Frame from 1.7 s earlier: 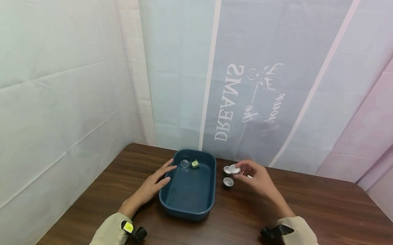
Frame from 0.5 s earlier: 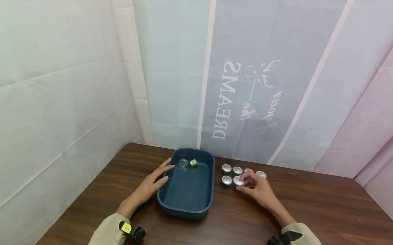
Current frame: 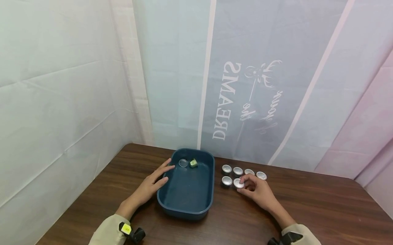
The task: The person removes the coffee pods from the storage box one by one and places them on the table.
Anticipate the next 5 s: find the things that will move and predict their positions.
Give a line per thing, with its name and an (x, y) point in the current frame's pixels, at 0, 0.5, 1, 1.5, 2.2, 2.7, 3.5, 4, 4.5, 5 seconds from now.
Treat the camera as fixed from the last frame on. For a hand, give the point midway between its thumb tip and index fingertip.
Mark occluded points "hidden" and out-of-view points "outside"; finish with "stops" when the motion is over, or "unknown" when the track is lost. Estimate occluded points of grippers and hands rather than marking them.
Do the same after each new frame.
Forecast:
right hand: (244, 189) (243, 189) (244, 189) (245, 188) (248, 183) (241, 176) (209, 163) (198, 159) (195, 161) (193, 164)

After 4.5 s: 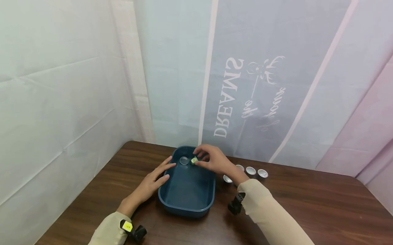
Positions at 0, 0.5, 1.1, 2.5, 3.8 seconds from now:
coffee pod with green label: (195, 161) (195, 161) (196, 161) (191, 170) (193, 173)
right hand: (197, 160) (194, 162) (195, 163) (193, 171) (192, 175)

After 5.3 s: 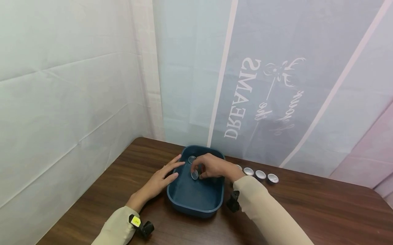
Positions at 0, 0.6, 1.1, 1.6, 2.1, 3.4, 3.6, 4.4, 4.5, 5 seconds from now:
coffee pod with green label: (195, 174) (199, 171) (216, 164) (238, 165) (263, 174) (257, 189) (257, 189) (257, 189) (259, 188) (262, 188)
right hand: (197, 177) (202, 174) (219, 167) (242, 169) (267, 180) (269, 194) (267, 195) (263, 195) (264, 195) (268, 196)

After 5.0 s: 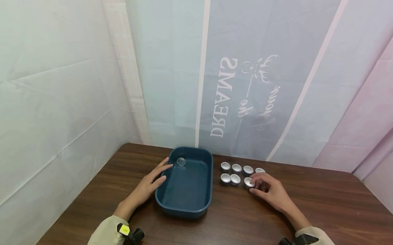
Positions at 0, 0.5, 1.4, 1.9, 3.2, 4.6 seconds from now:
right hand: (255, 189) (245, 184) (238, 185) (238, 188) (227, 169) (185, 161)

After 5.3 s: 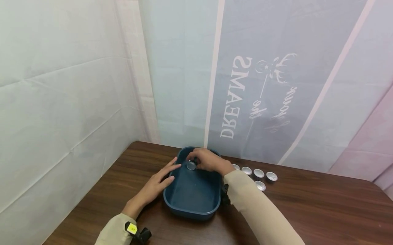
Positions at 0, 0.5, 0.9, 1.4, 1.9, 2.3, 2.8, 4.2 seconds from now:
silver-topped coffee pod: (191, 165) (191, 169) (190, 172) (192, 166) (213, 162) (236, 166) (261, 173) (275, 191)
right hand: (193, 165) (192, 171) (191, 175) (194, 169) (215, 166) (240, 169) (266, 178) (278, 196)

